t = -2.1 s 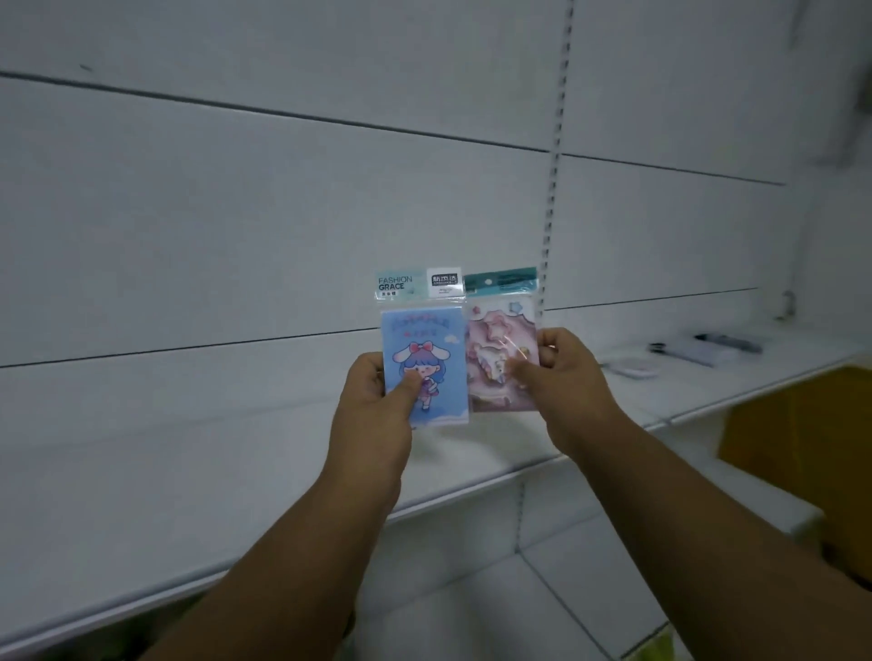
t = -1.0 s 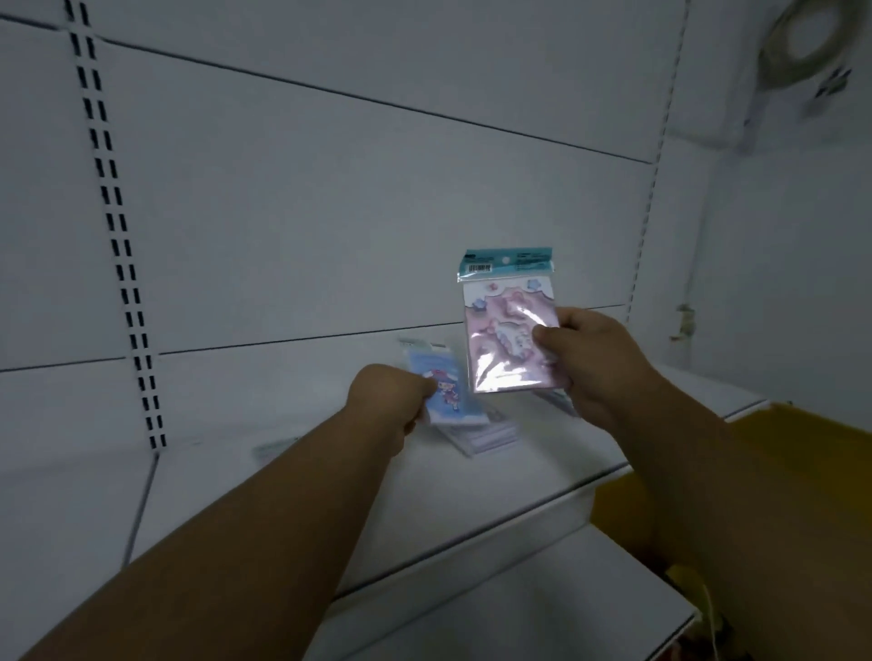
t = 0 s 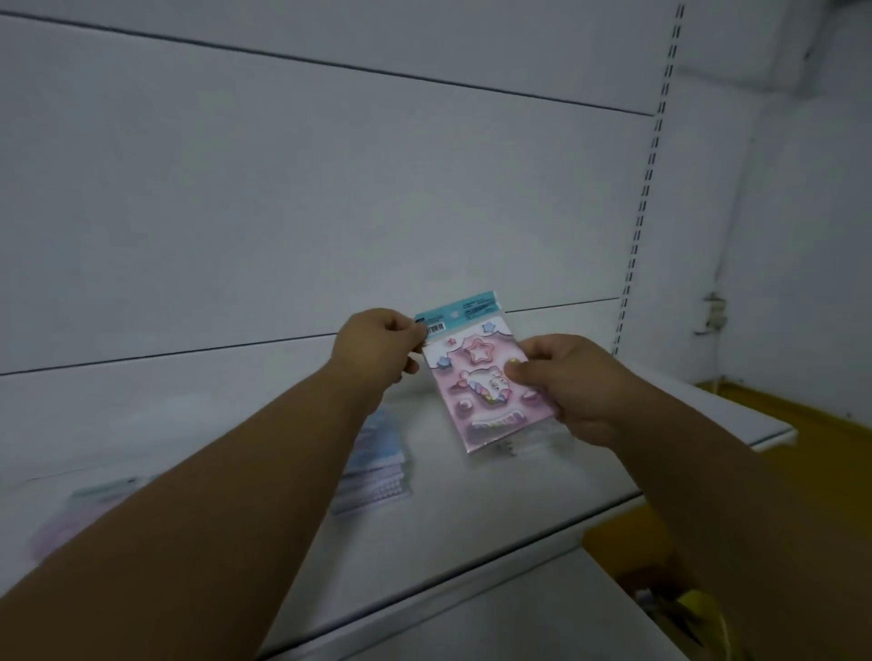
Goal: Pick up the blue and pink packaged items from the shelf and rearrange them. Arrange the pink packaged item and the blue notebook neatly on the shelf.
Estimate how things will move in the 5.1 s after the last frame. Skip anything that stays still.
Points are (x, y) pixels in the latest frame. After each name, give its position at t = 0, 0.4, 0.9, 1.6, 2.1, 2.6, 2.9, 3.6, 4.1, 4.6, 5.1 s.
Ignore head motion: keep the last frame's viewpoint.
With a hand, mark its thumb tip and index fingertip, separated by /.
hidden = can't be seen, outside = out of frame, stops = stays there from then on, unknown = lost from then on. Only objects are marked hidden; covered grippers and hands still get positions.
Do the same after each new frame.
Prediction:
blue cartoon notebook packet: (375, 439) (375, 439) (375, 439) (375, 439) (375, 439) (375, 439) (375, 439) (375, 439) (375, 439) (357, 434) (351, 421)
pink notebook packet with teal header: (482, 375) (513, 392) (510, 406) stops
round pink item in clear packaging: (79, 518) (79, 518) (79, 518) (79, 518) (126, 515) (120, 499) (114, 532) (83, 551) (91, 547) (99, 544) (99, 544)
left hand: (418, 326)/(416, 338) (461, 360)/(451, 359) (450, 357)/(448, 347) outside (65, 531)/(44, 496) (63, 543)/(42, 524) (63, 553)/(11, 537) (3, 597)/outside (135, 547)/(123, 526) (348, 443)/(315, 442) (337, 470)/(284, 425)
right hand: (502, 369)/(499, 367) (531, 384)/(552, 385) (502, 368)/(520, 359) (104, 463)/(143, 438) (131, 511)/(167, 494) (148, 504)/(183, 460) (154, 519)/(176, 519) (106, 579)/(130, 565) (212, 499)/(226, 484) (372, 436)/(403, 460) (359, 450)/(371, 418)

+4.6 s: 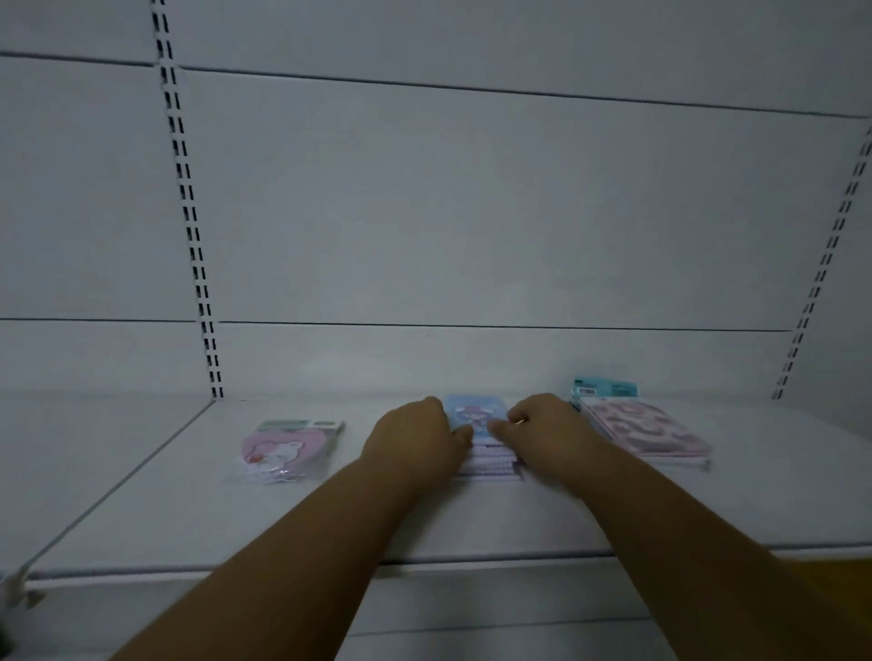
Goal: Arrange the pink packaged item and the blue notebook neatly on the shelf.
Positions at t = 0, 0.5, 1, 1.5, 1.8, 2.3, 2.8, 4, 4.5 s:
blue cartoon notebook packet: (477, 416) (476, 402) (474, 420) (469, 423) (467, 423) (456, 426) stops
stack of blue notebooks: (484, 461) (468, 460) (479, 440) (469, 445) (466, 444) (457, 463) stops
left hand: (468, 421)/(440, 415) (457, 441)/(417, 395) (469, 410)/(461, 386) (459, 431)/(457, 399) (446, 445)/(444, 424) (430, 424)/(416, 445) (426, 466)/(404, 472) (428, 447)/(405, 464) (425, 451)/(406, 466)
right hand: (490, 420)/(515, 447) (477, 428)/(490, 405) (473, 413)/(483, 382) (471, 429)/(479, 401) (477, 439)/(481, 416) (465, 418)/(495, 442) (483, 478)/(504, 476) (487, 457)/(506, 471) (486, 462)/(508, 476)

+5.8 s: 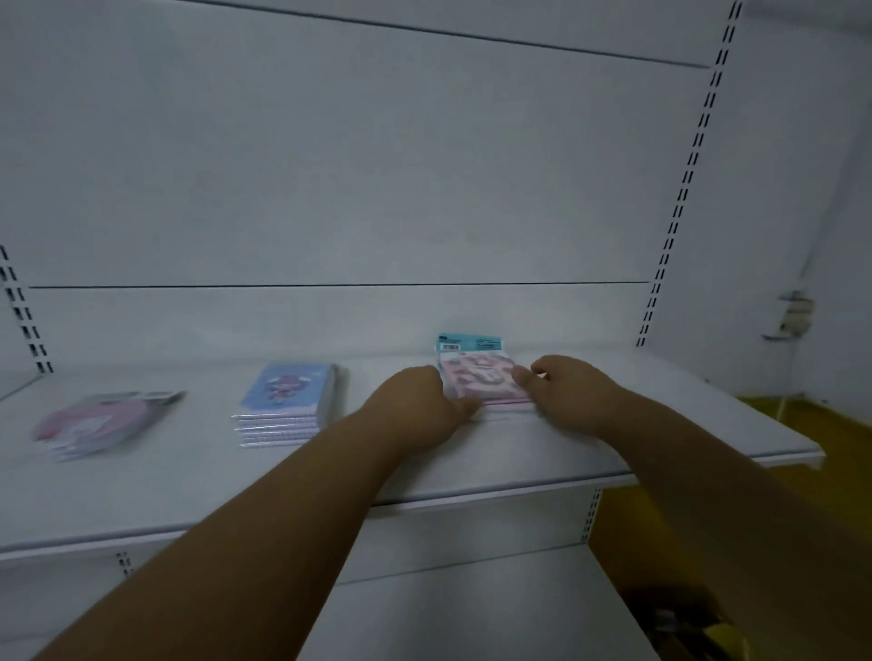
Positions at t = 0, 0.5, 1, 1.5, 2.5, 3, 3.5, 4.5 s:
pink notebook packet with teal header: (481, 372) (486, 355) (483, 359) (482, 360) (479, 372) stops
stack of pink notebook packets: (493, 406) (491, 378) (483, 375) (483, 376) (483, 418) stops
left hand: (479, 389)/(453, 381) (476, 372)/(465, 365) (466, 378)/(461, 352) (451, 383)/(453, 366) (451, 384)/(439, 395) (462, 399)/(423, 415) (447, 412)/(424, 423) (445, 397)/(425, 412)
right hand: (513, 365)/(531, 380) (506, 372)/(517, 346) (488, 367)/(494, 348) (495, 366)/(491, 362) (493, 372)/(510, 383) (517, 403)/(549, 416) (519, 416)/(529, 418) (523, 400)/(542, 414)

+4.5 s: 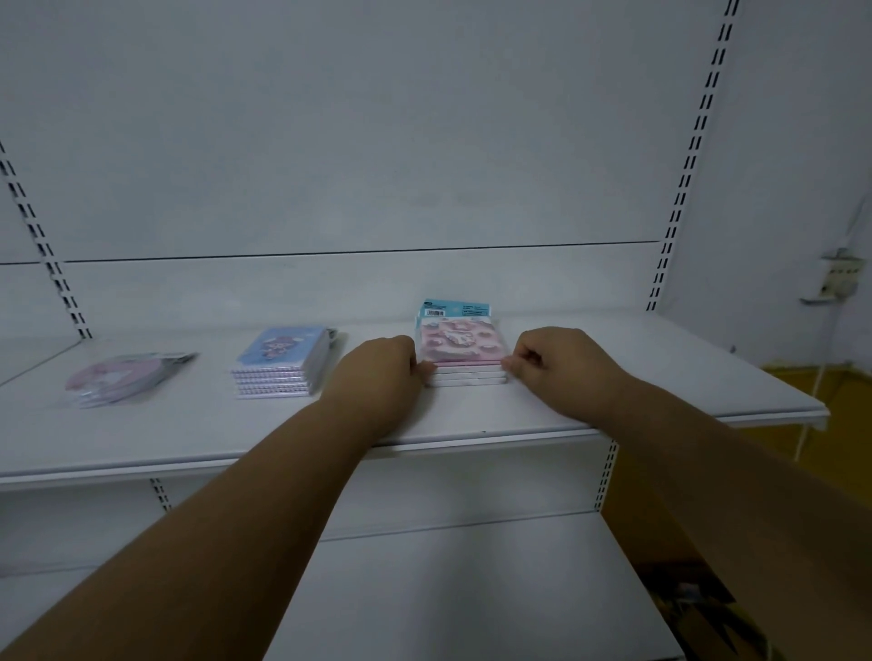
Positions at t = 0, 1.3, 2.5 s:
blue cartoon notebook packet: (282, 348) (276, 348) (263, 347)
pink notebook packet with teal header: (461, 337) (426, 340) (426, 340)
stack of pink notebook packets: (465, 372) (432, 373) (432, 373)
left hand: (426, 355)/(407, 369) (224, 376)/(237, 377) (224, 378)/(213, 386)
right hand: (504, 357)/(523, 372) (305, 369)/(318, 381) (288, 355)/(309, 348)

